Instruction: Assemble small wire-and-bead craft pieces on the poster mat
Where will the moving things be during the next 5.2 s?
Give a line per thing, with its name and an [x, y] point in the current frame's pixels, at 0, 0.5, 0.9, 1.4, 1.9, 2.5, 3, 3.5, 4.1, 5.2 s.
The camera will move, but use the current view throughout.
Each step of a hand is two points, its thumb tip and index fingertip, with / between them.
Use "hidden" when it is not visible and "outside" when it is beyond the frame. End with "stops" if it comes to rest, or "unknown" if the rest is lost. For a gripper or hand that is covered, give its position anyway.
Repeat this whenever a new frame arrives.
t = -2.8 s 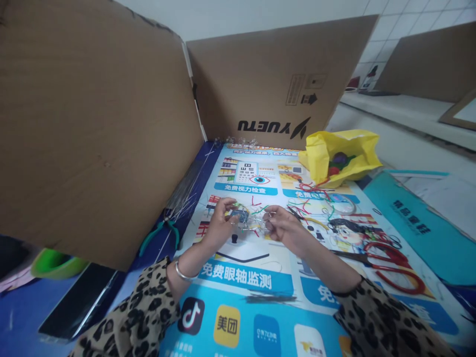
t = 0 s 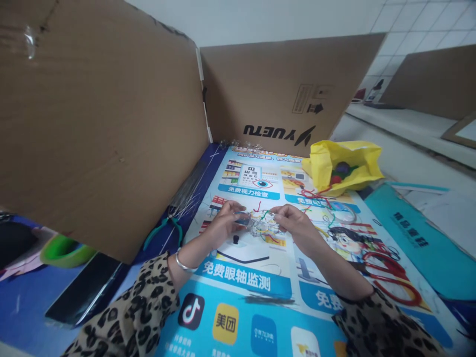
silver wire craft piece: [259, 225] [256, 217] [253, 218] [256, 213] [259, 210] [260, 210] [254, 211] [257, 218] [250, 207] [281, 189]
left hand: [244, 215]/[240, 207] [245, 224]/[246, 209] [235, 219]/[246, 210] [238, 215]/[242, 207] [246, 214]/[247, 203] [250, 213]/[247, 209] [244, 211]/[241, 205] [250, 217]/[247, 212] [241, 208]/[241, 205] [290, 206]/[288, 173]
right hand: [276, 216]/[282, 220] [273, 206]/[279, 210] [273, 207]/[279, 210] [275, 204]/[283, 207] [280, 201]/[286, 204] [279, 200]/[284, 203] [279, 199]/[282, 204] [266, 204]/[271, 208] [272, 199]/[277, 204] [281, 182]/[289, 184]

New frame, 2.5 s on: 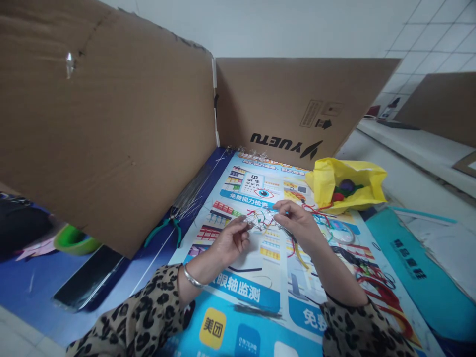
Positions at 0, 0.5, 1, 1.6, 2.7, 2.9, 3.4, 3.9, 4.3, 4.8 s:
silver wire craft piece: [257, 222] [251, 223] [253, 229] [248, 218] [279, 205] [279, 209] [258, 197] [259, 200] [252, 188] [256, 191]
left hand: [247, 224]/[245, 219] [242, 222]/[239, 215] [247, 227]/[244, 221] [239, 217]/[239, 214] [285, 223]/[287, 189] [290, 218]/[288, 199] [269, 195]/[265, 188] [273, 201]/[273, 193] [264, 191]/[259, 182] [263, 191]/[258, 186]
right hand: [275, 216]/[280, 219] [276, 214]/[279, 218] [264, 217]/[268, 221] [270, 213]/[274, 218] [279, 198]/[286, 201] [278, 199]/[284, 202] [282, 188]/[277, 195] [267, 200]/[267, 207] [269, 195]/[265, 190] [271, 195]/[263, 188]

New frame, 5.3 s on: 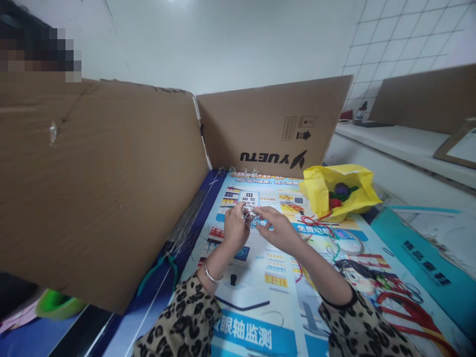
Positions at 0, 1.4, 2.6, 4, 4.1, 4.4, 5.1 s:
silver wire craft piece: [249, 215] [246, 222] [246, 227] [249, 239] [250, 238] [252, 240] [258, 245]
yellow-handled needle-nose pliers: hidden hidden [301, 257] [309, 255] [311, 254] [294, 259] [291, 265]
left hand: [247, 217]/[247, 202] [251, 214]/[247, 212] [254, 222]/[246, 217] [250, 231]/[248, 228] [251, 231]/[248, 228] [253, 233]/[249, 228] [259, 239]/[257, 234]
right hand: [259, 226]/[251, 212] [256, 232]/[246, 217] [301, 261]/[298, 254] [310, 259]/[309, 256] [310, 258]/[310, 254] [293, 264]/[293, 255] [287, 266]/[289, 263]

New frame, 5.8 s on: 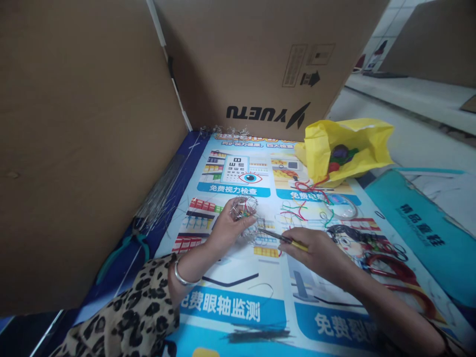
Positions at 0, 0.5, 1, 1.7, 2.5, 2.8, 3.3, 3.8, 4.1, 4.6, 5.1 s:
yellow-handled needle-nose pliers: [287, 241] [286, 243] [286, 244] [284, 242] [282, 247] [282, 248] [283, 248] [280, 248] stops
left hand: [256, 218]/[247, 201] [254, 216]/[246, 202] [253, 214]/[247, 204] [250, 220]/[251, 215] [252, 233]/[255, 230] [251, 234]/[254, 227] [252, 236]/[254, 228] [250, 233]/[249, 230] [250, 232]/[247, 231] [251, 233]/[259, 227] [250, 233]/[255, 231]
right hand: [282, 244]/[283, 248] [281, 248]/[285, 255] [281, 248]/[288, 261] [280, 246]/[287, 257] [277, 249]/[280, 257] [278, 251]/[278, 253] [278, 250]/[282, 257] [276, 252]/[282, 266] [276, 252]/[280, 264] [277, 252]/[276, 251] [276, 251]/[276, 253]

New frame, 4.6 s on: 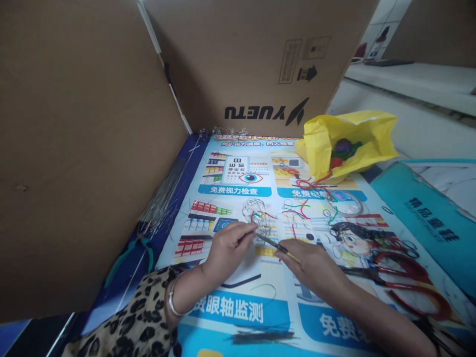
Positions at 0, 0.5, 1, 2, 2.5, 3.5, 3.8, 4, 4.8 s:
silver wire craft piece: [257, 218] [252, 218] [253, 218] [244, 214] [248, 217] [248, 217] [246, 220] [245, 221] [256, 220]
yellow-handled needle-nose pliers: [281, 249] [281, 250] [281, 249] [278, 258] [280, 252] stops
left hand: [251, 234]/[259, 227] [250, 234]/[255, 232] [249, 234]/[252, 233] [239, 223]/[246, 216] [244, 231]/[252, 225] [245, 229]/[252, 225] [247, 234]/[254, 232] [247, 235]/[255, 232] [248, 232]/[257, 228]
right hand: [279, 253]/[279, 251] [278, 251]/[279, 253] [277, 252]/[284, 264] [269, 260]/[279, 278] [274, 253]/[278, 267] stops

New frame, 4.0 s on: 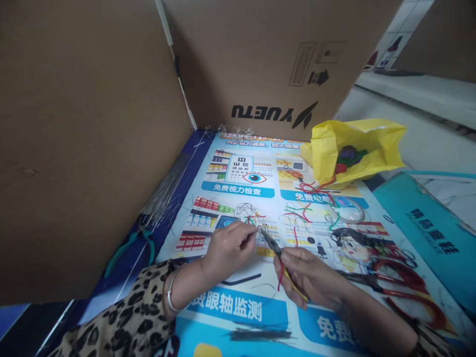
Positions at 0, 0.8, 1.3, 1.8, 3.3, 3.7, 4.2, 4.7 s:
silver wire craft piece: [250, 220] [260, 220] [253, 218] [250, 219] [252, 215] [255, 221] stops
yellow-handled needle-nose pliers: [280, 255] [282, 254] [286, 241] hidden hidden hidden hidden hidden
left hand: [251, 234]/[259, 232] [252, 231]/[261, 228] [245, 221]/[249, 220] [248, 224]/[251, 225] [252, 229]/[253, 230] [255, 233]/[263, 227] [252, 226]/[257, 228] [251, 227]/[255, 231]
right hand: [281, 255]/[279, 272] [278, 255]/[280, 270] [284, 247]/[287, 235] [261, 237]/[258, 232] [271, 225]/[271, 230] [273, 229]/[272, 232] [269, 232]/[268, 234] [267, 234]/[266, 238]

